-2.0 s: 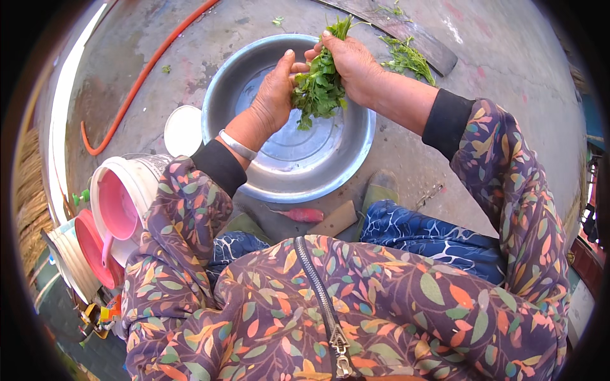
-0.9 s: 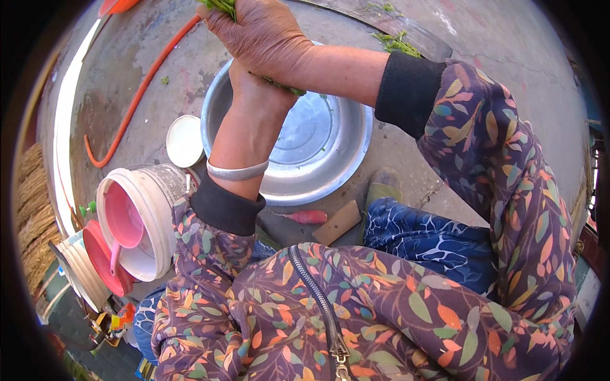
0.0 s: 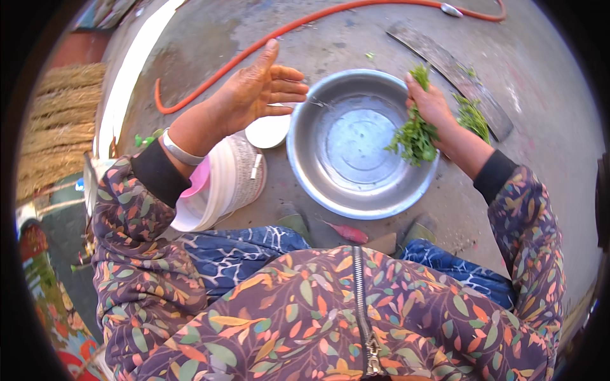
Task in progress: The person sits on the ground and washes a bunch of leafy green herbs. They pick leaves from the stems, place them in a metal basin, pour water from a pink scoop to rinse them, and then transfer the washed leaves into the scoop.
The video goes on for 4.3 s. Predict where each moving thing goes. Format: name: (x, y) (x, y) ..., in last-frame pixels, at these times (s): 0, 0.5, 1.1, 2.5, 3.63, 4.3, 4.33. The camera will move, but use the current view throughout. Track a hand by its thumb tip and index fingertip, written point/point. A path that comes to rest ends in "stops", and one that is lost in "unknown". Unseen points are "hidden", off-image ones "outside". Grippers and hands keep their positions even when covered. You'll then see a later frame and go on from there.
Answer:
bunch of leafy green herbs: (417, 129) (428, 146) (427, 151) (360, 143) (378, 119) (391, 123) (390, 123)
pink plastic water scoop: (197, 177) (191, 162) (190, 161) (384, 117) (395, 107) stops
left hand: (274, 44)/(302, 77) (163, 168)/(155, 164) (172, 197)/(165, 189) (338, 145)/(322, 151) (357, 135)/(343, 141) stops
right hand: (406, 75)/(406, 94) (415, 93)/(421, 109) (414, 98)/(420, 113) (370, 157)/(364, 136) (381, 128)/(378, 101) (394, 110)/(393, 93) (391, 106)/(393, 92)

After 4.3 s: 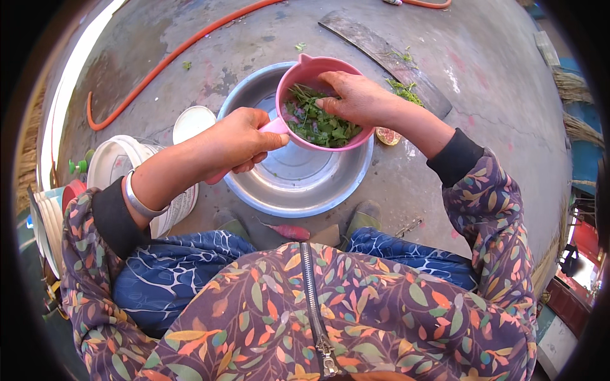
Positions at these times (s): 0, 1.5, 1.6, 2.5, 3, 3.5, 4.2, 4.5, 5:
bunch of leafy green herbs: (318, 119) (324, 120) (325, 118) (331, 86) (317, 119) (378, 84) (342, 118) (330, 111) (336, 92)
pink plastic water scoop: (323, 104) (335, 116) (336, 112) (327, 111) (325, 112) (308, 100) (314, 40) (322, 27) (260, 6)
left hand: (290, 137)/(278, 143) (299, 146)/(286, 153) (301, 144)/(287, 151) (293, 139)/(281, 146) (289, 139)/(277, 146) (268, 134)/(259, 134) (251, 92)/(237, 86) (246, 82)/(231, 67) (204, 49)/(186, 37)
right hand: (319, 103)/(322, 88) (330, 134)/(329, 112) (328, 127)/(324, 105) (324, 95)/(310, 74) (320, 123)/(300, 105) (371, 56)/(367, 54) (330, 88)/(326, 85) (320, 84)/(311, 77) (324, 80)/(318, 77)

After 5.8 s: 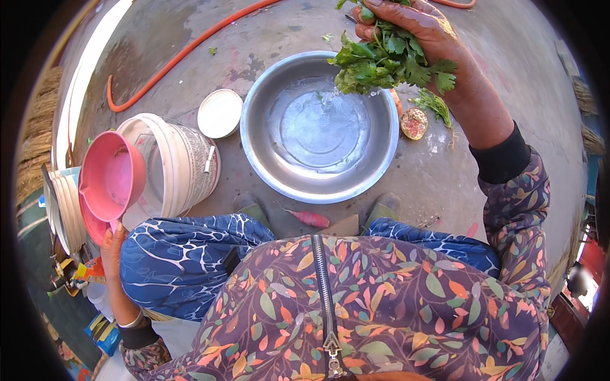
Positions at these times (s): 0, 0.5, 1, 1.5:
bunch of leafy green herbs: (389, 55) (355, 102) (305, 95) (260, 64)
pink plastic water scoop: (112, 177) (120, 163) stops
left hand: (119, 227)/(124, 231) (120, 178)/(118, 169) (320, 33)/(320, 48) outside/(258, 3)
right hand: outside (336, 88)/(329, 80) (284, 76)/(271, 64) (235, 42)/(227, 38)

